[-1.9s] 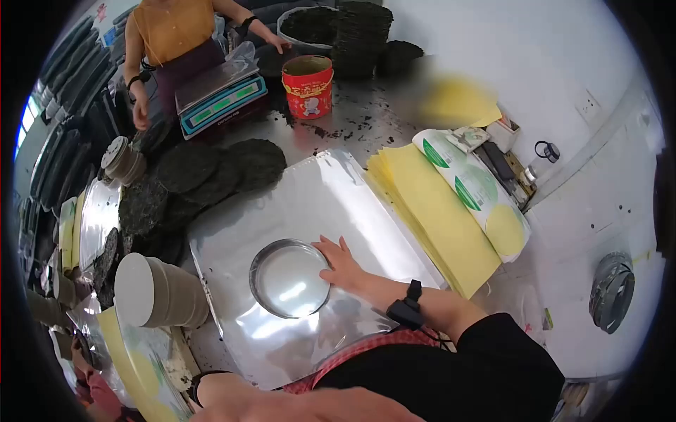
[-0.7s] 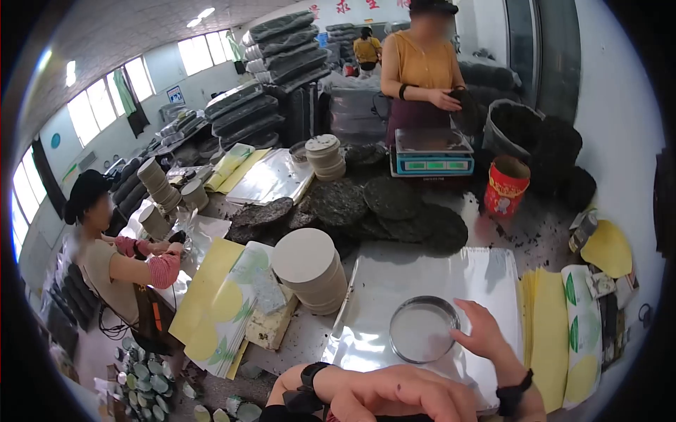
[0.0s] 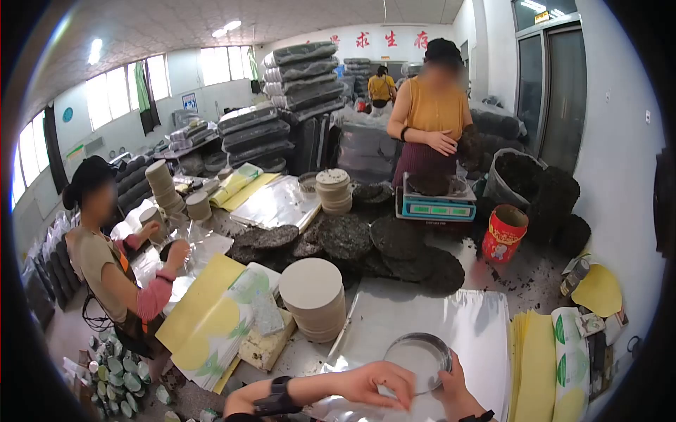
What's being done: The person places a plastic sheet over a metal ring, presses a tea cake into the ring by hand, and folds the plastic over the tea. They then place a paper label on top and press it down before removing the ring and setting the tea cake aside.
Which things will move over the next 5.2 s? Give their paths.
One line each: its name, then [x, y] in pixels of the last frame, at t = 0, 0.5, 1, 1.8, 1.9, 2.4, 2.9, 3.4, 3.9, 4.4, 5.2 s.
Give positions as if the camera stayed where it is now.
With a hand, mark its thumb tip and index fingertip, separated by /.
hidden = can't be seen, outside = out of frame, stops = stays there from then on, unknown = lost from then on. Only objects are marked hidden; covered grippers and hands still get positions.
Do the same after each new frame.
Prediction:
metal ring mold: [418, 363] [446, 336] [439, 341] [443, 349] stops
clear plastic sheet: [423, 348] [423, 348] [415, 357] [425, 362] [426, 358] [425, 359] [425, 359] [425, 359] [425, 359] [425, 359] [434, 353]
dark round tea cake: [437, 270] [437, 270] [437, 270] [437, 270] [437, 270] [445, 271] [528, 295] [507, 326] [437, 348] [433, 354] [432, 350]
grey cardboard disc: [309, 283] [309, 283] [309, 283] [309, 283] [309, 283] [314, 277] [435, 315] [432, 349] hidden hidden hidden
left hand: [386, 410]/[381, 406] [347, 402]/[347, 400] [343, 408]/[343, 404] [366, 397]/[365, 392] [367, 387]/[376, 370] [326, 303]/[332, 280] [420, 342]/[438, 331] [446, 371]/[455, 345] [420, 343]/[423, 322] [422, 370]/[444, 332] [411, 307]/[409, 303]
right hand: [441, 373]/[446, 348] [468, 351]/[475, 325] [463, 348]/[467, 326] outside/[416, 418] outside/[420, 409] [446, 292]/[447, 287] [530, 328]/[535, 316] [515, 349]/[521, 331] [451, 357]/[454, 349] [434, 371]/[440, 338] [431, 355]/[419, 340]

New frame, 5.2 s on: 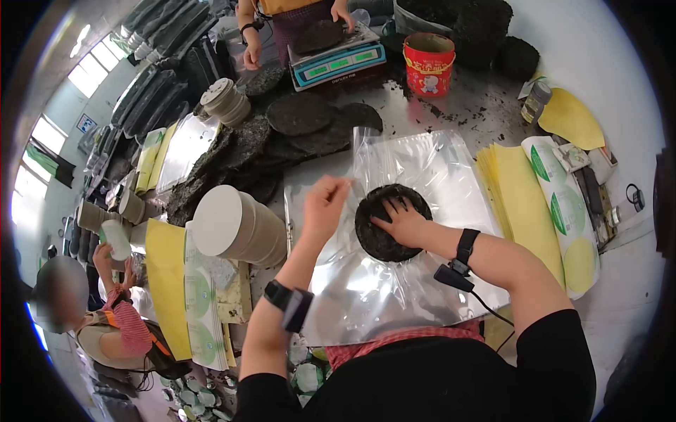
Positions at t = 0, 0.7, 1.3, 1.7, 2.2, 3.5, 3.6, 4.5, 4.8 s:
metal ring mold: [391, 230] [391, 230] [391, 230] [391, 230] [391, 230] [391, 230] [391, 230] [391, 230] [390, 250]
clear plastic sheet: [391, 232] [401, 230] [406, 229] [394, 227] [398, 226] [388, 245] [388, 245] [388, 245] [394, 250]
dark round tea cake: [393, 223] [398, 231] [393, 241] [393, 241] [393, 241] [393, 241] [393, 241] [393, 241] [391, 252]
round green paper label: hidden hidden hidden hidden [561, 194] [577, 208] [602, 195] [366, 235] [374, 262]
left hand: [331, 191]/[329, 186] [410, 271]/[413, 252] [410, 261]/[410, 220] [411, 267]/[404, 253] [385, 235]/[390, 217] [402, 257]/[401, 225] [402, 257]/[400, 223] [385, 261]/[387, 230] [368, 220]/[367, 212]
right hand: [391, 231]/[370, 219] [389, 243]/[378, 224] [471, 256]/[462, 219] [398, 236]/[394, 225] [406, 230]/[414, 195] [567, 213]/[568, 213] [603, 202]/[606, 195] [368, 269]/[360, 239] [366, 268]/[362, 239]

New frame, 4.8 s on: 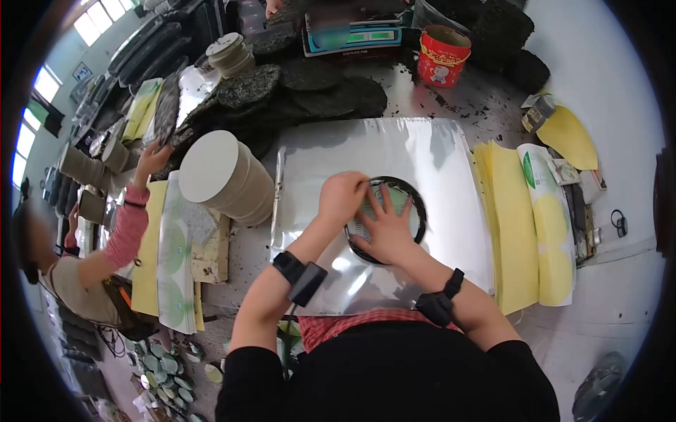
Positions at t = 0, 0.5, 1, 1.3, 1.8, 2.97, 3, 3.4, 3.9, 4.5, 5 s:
metal ring mold: [386, 219] [362, 198] [383, 215] [398, 193] [373, 225] [384, 201] stops
clear plastic sheet: [384, 223] [293, 334] hidden hidden hidden hidden hidden hidden hidden hidden hidden
clear plastic sheet: [382, 216] [382, 216] [382, 216] [371, 209] [373, 215] [380, 215] stops
dark round tea cake: [384, 223] [294, 336] hidden hidden hidden hidden hidden hidden hidden hidden hidden
dark round tea cake: [249, 87] [249, 87] [249, 87] [249, 87] [249, 87] [251, 81] [251, 81] [356, 106] [398, 157] [476, 165] [421, 159]
grey cardboard disc: [208, 166] [208, 166] [208, 166] [208, 166] [208, 166] [208, 166] [208, 166] [208, 166] [208, 165] [386, 195] hidden
round green paper label: [382, 218] [298, 346] hidden hidden hidden hidden hidden hidden hidden hidden hidden
left hand: [367, 186]/[366, 178] [319, 168]/[318, 167] [316, 302]/[310, 297] [317, 274]/[322, 272] [317, 274]/[317, 278] [268, 94]/[268, 69] [267, 93]/[269, 69] [358, 157]/[380, 127] [225, 181]/[222, 156] [407, 217]/[416, 177] [371, 167]/[376, 151]
right hand: [356, 236]/[356, 206] [325, 307]/[317, 305] [417, 215]/[411, 189] [433, 200]/[427, 170] [421, 231]/[413, 179] [410, 211]/[401, 199] [413, 205]/[405, 194] [375, 105]/[400, 81] [433, 153]/[437, 132] [509, 172]/[512, 162] [463, 135]/[463, 112]

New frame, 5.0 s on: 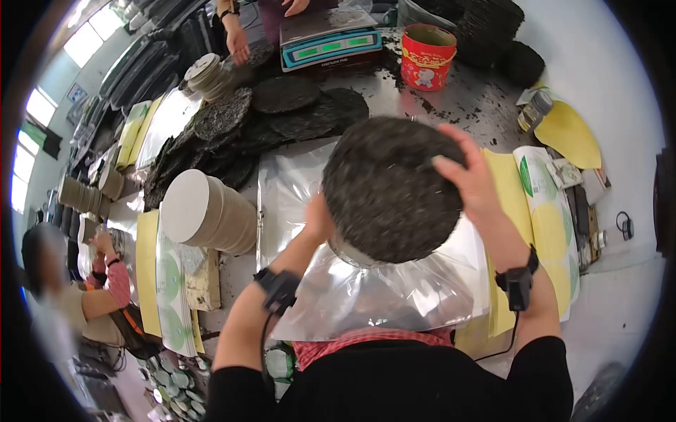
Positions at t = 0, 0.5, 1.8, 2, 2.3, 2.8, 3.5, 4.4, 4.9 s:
clear plastic sheet: [372, 253] [372, 253] [362, 239] [366, 237] [373, 234] [383, 228] [362, 223] [365, 233] [364, 234]
dark round tea cake: [393, 190] [369, 225] [370, 223] [372, 228] [371, 227] [365, 233] stops
round green paper label: hidden hidden hidden [537, 178] [537, 178] [537, 178] [537, 178] [537, 178] [539, 163]
left hand: [344, 198]/[350, 178] [358, 247]/[363, 199] [253, 284]/[262, 272] [311, 297]/[314, 283] [377, 266]/[376, 259] [375, 256]/[384, 215] [324, 231]/[308, 211] [366, 241]/[372, 210] [368, 244]/[371, 209]
right hand: [438, 163]/[440, 132] [372, 242]/[365, 208] [371, 252]/[350, 211] [371, 261]/[349, 217] [367, 229]/[358, 211] [444, 268]/[442, 245] [371, 245]/[369, 232] [368, 260]/[364, 236] [537, 167]/[539, 166]

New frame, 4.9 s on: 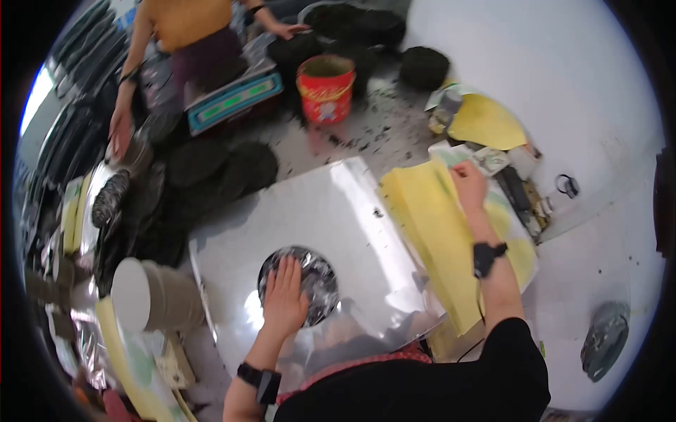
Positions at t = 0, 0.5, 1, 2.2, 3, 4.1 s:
metal ring mold: [298, 286] [298, 286] [298, 286] [296, 296] [318, 235] [294, 275]
round green paper label: [456, 166] [282, 296] [296, 285] hidden hidden hidden
left hand: [303, 294]/[296, 262] [312, 300]/[303, 273] [279, 276]/[269, 252] [252, 308]/[251, 295] [260, 366]/[267, 362] [268, 358]/[265, 355]
right hand: [454, 171]/[457, 169] [282, 322]/[277, 278] [279, 311]/[269, 278] [357, 227]/[370, 196] [349, 238]/[340, 208] [363, 389]/[341, 379]

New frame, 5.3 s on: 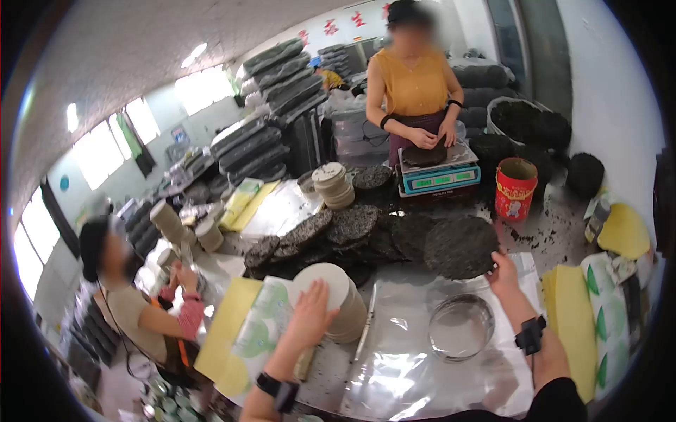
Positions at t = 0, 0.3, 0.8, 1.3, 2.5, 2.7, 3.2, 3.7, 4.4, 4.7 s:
clear plastic sheet: [444, 338] [444, 338] [444, 338] [444, 338] [444, 338] [444, 338] [453, 345] [471, 334] [469, 332] [458, 336]
dark round tea cake: [462, 247] [483, 265] [531, 283] [515, 276] [461, 334] [463, 332] [460, 331] stops
grey cardboard disc: [320, 288] [307, 271] [463, 327] [457, 334] hidden hidden hidden hidden hidden hidden
left hand: [334, 312]/[322, 285] [308, 279]/[311, 264] [475, 330]/[485, 305] [470, 346]/[477, 320] [449, 354]/[469, 313] [459, 334]/[463, 307] [394, 375]/[394, 354] [465, 365]/[471, 354] [467, 359]/[471, 340] [467, 359]/[466, 343]
right hand: [492, 255]/[494, 243] [520, 266]/[519, 255] [560, 292]/[559, 281] [546, 274]/[550, 257] [464, 360]/[460, 330] [462, 357]/[454, 320] [461, 355]/[452, 317] [456, 339]/[454, 321] [480, 413]/[472, 395] [464, 348]/[464, 325]

